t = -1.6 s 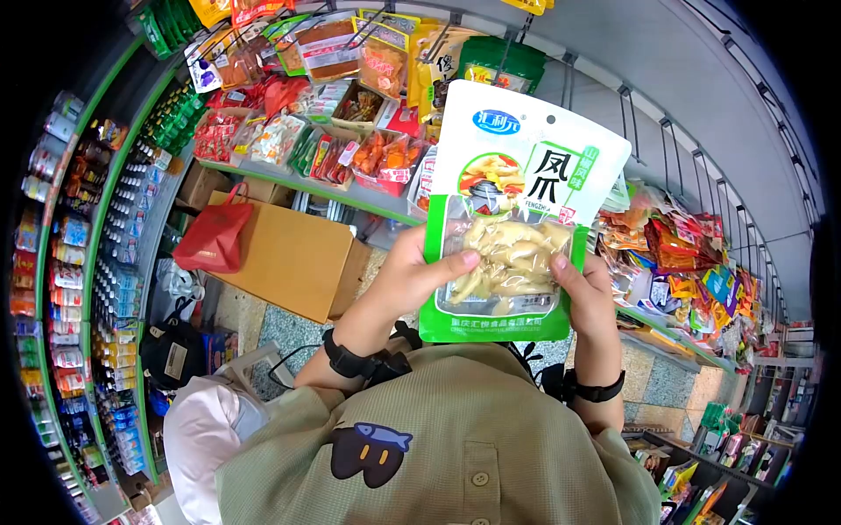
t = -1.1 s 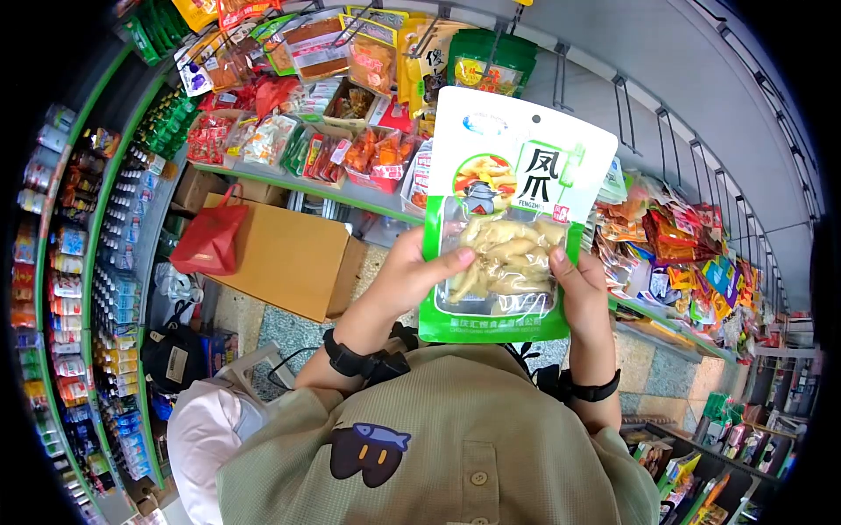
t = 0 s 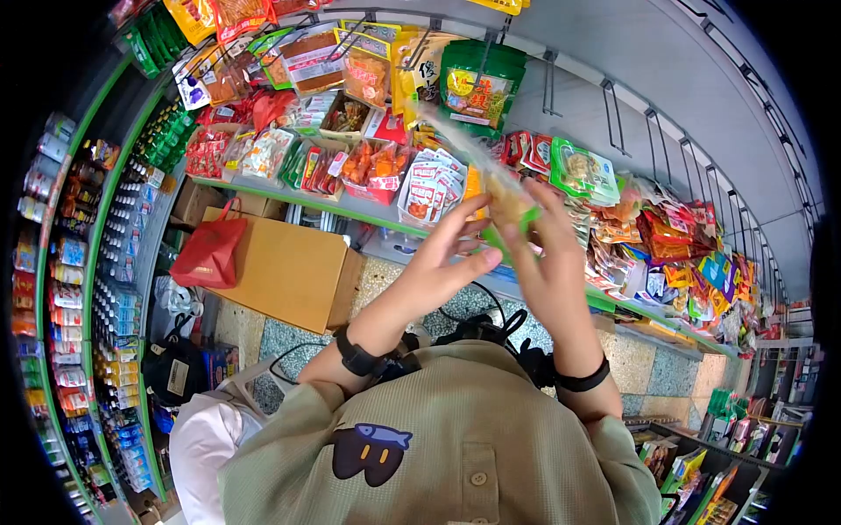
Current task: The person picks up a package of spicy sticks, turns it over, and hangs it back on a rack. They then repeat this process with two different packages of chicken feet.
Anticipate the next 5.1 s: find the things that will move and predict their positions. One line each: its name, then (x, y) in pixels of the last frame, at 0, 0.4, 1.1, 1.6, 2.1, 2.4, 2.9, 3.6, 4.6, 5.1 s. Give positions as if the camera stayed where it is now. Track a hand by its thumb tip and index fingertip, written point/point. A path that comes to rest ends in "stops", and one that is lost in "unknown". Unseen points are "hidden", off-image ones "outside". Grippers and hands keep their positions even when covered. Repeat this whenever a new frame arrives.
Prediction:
green and white chicken feet packet: (484, 177) (431, 192) (478, 225) (476, 253) (474, 249) (504, 223) (489, 207) (496, 229) stops
left hand: (498, 255)/(485, 198) (431, 220)/(433, 191) (459, 281)/(465, 241) (430, 221)/(453, 215) (426, 213)/(445, 206) (437, 217)/(428, 179) (441, 219)/(452, 213) (442, 237)/(457, 231) (445, 243)/(460, 238) (444, 236)/(459, 232)
right hand: (510, 238)/(520, 221) (518, 249)/(532, 212) (514, 287)/(519, 275) (533, 245)/(525, 246) (524, 254)/(517, 238) (535, 234)/(531, 220) (523, 253)/(523, 239) (548, 270)/(566, 196) (563, 283)/(566, 197) (562, 273)/(569, 189)

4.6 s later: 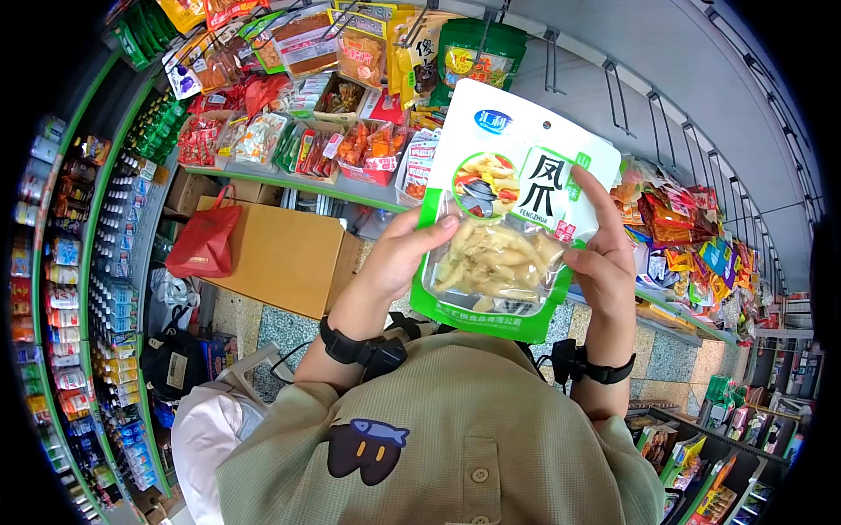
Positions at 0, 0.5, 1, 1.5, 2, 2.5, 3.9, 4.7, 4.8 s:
green and white chicken feet packet: (510, 210) (508, 203) (494, 173) (523, 163) (567, 115) outside outside outside outside
left hand: (450, 220)/(466, 215) (448, 213)/(464, 209) (436, 189)/(448, 183) (458, 183)/(474, 177) (497, 123)/(505, 108) outside outside (512, 45)/(504, 22) (518, 47)/(510, 26)
right hand: (575, 263)/(577, 173) (574, 252)/(579, 165) (551, 229)/(548, 194) (557, 222)/(549, 202) (602, 176)/(586, 159) (665, 3)/(644, 1) outside outside outside/(612, 3)

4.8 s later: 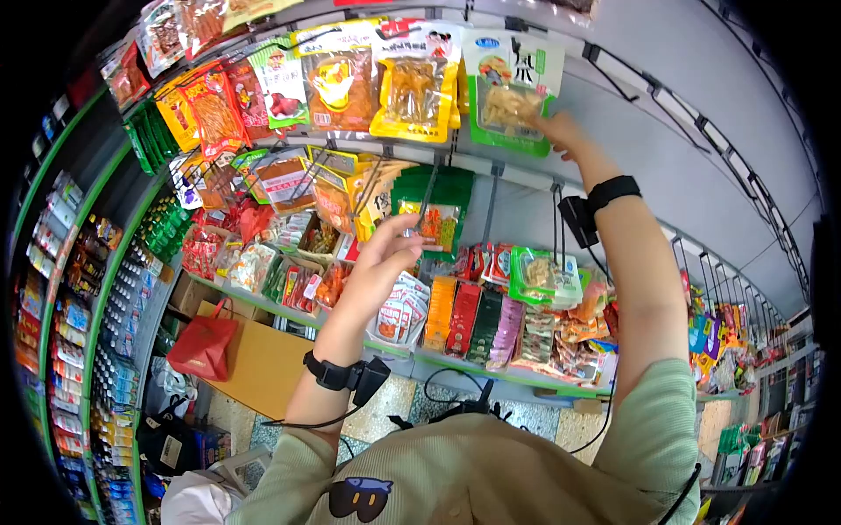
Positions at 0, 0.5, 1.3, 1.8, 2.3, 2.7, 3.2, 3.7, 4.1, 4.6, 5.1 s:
green and white chicken feet packet: (545, 278) (545, 278) (545, 278) (550, 270) (550, 273) (550, 272) (556, 267) (538, 352) (504, 414) (375, 439) (394, 430)
left hand: (416, 250)/(416, 219) (443, 279)/(453, 268) (444, 294)/(448, 285) (450, 305)/(452, 292) (439, 336)/(442, 322) (413, 346)/(417, 335) (426, 345)/(430, 337) (471, 361)/(469, 346) (467, 407)/(479, 391) (382, 429)/(387, 412) (400, 428)/(406, 414)
right hand: (525, 119)/(545, 127) (634, 238)/(626, 246) (551, 290)/(543, 295) (544, 283)/(539, 285) (549, 272)/(543, 271) (540, 263)/(530, 264) (546, 271)/(542, 269) (549, 387)/(549, 372) (527, 449)/(526, 434) (452, 434)/(459, 401) (452, 439)/(456, 409)

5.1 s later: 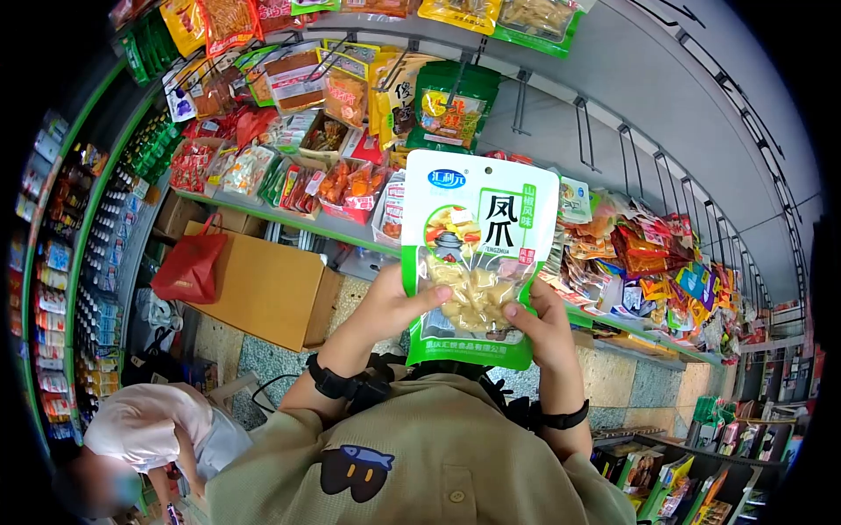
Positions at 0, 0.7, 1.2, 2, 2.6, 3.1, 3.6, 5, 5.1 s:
green and white chicken feet packet: (474, 260) (467, 248) (476, 246) (495, 247) (483, 250) (479, 253) (478, 247) (495, 259) (494, 260)
left hand: (450, 291)/(454, 277) (435, 282)/(440, 267) (447, 279)/(448, 255) (464, 277)/(467, 259) (452, 275)/(455, 256) (450, 275)/(454, 254) (447, 279)/(450, 260) (452, 264)/(461, 275) (447, 264)/(456, 278)
right hand: (506, 310)/(506, 276) (497, 297)/(498, 272) (509, 297)/(502, 265) (517, 303)/(524, 265) (511, 297)/(512, 264) (508, 296)/(508, 266) (508, 297)/(513, 263) (529, 290)/(527, 250) (531, 291)/(530, 252)

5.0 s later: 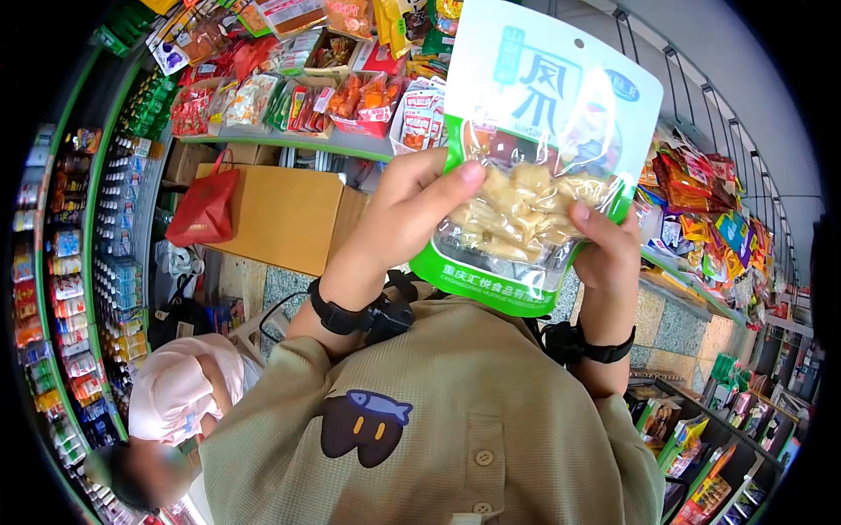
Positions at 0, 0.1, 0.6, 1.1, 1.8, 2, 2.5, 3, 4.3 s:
green and white chicken feet packet: (535, 164) (533, 165) (537, 186) (549, 179) (450, 104) (466, 130) (483, 137) (431, 106) (549, 26)
left hand: (478, 166)/(490, 182) (471, 167)/(483, 187) (469, 181)/(484, 205) (484, 180)/(484, 207) (481, 175)/(468, 133) (450, 171)/(447, 142) (450, 172)/(448, 176) (428, 133)/(437, 87) (552, 89)/(555, 92)
right hand: (579, 207)/(574, 157) (582, 210)/(579, 160) (593, 230)/(583, 164) (597, 225)/(594, 161) (519, 228)/(522, 161) (602, 204)/(582, 181) (537, 200)/(556, 157) (569, 176)/(567, 154) (602, 33)/(606, 16)

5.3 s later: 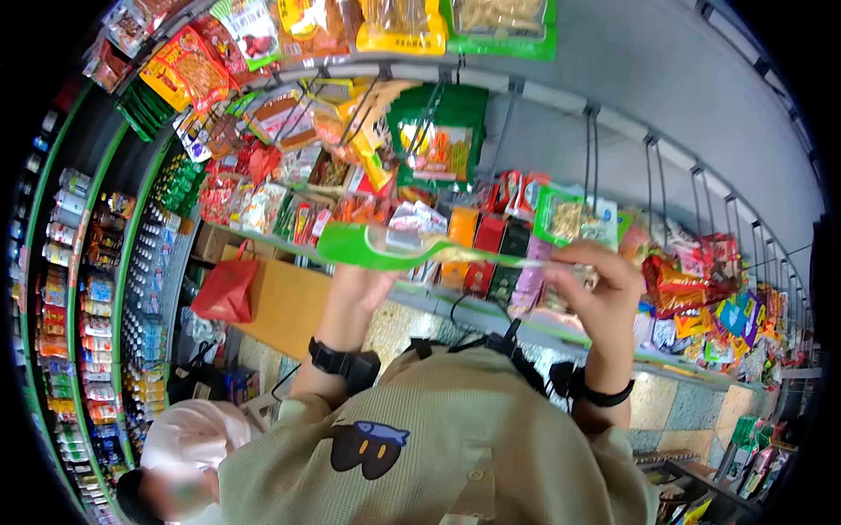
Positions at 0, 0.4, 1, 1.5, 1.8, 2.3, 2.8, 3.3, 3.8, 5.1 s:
green and white chicken feet packet: (434, 249) (514, 192) (459, 34) (459, 30) (452, 17) outside (506, 25) (506, 25) (506, 25) hidden
green and white chicken feet packet: (576, 219) (576, 219) (576, 219) (576, 219) (576, 219) (576, 219) (576, 219) (576, 219) (578, 220) (483, 266)
left hand: (367, 240)/(386, 229) (414, 204)/(445, 183) (390, 123)/(401, 114) (389, 124)/(402, 121) (389, 122)/(401, 105) (370, 185)/(379, 160) (408, 232)/(417, 226) (433, 250)/(437, 246) (400, 260)/(405, 261) (462, 273)/(465, 255)
right hand: (551, 273)/(560, 254) (600, 227)/(599, 205) outside outside outside outside (660, 175)/(650, 182) (565, 248)/(556, 250) (550, 230)/(545, 232) (527, 319)/(520, 320)

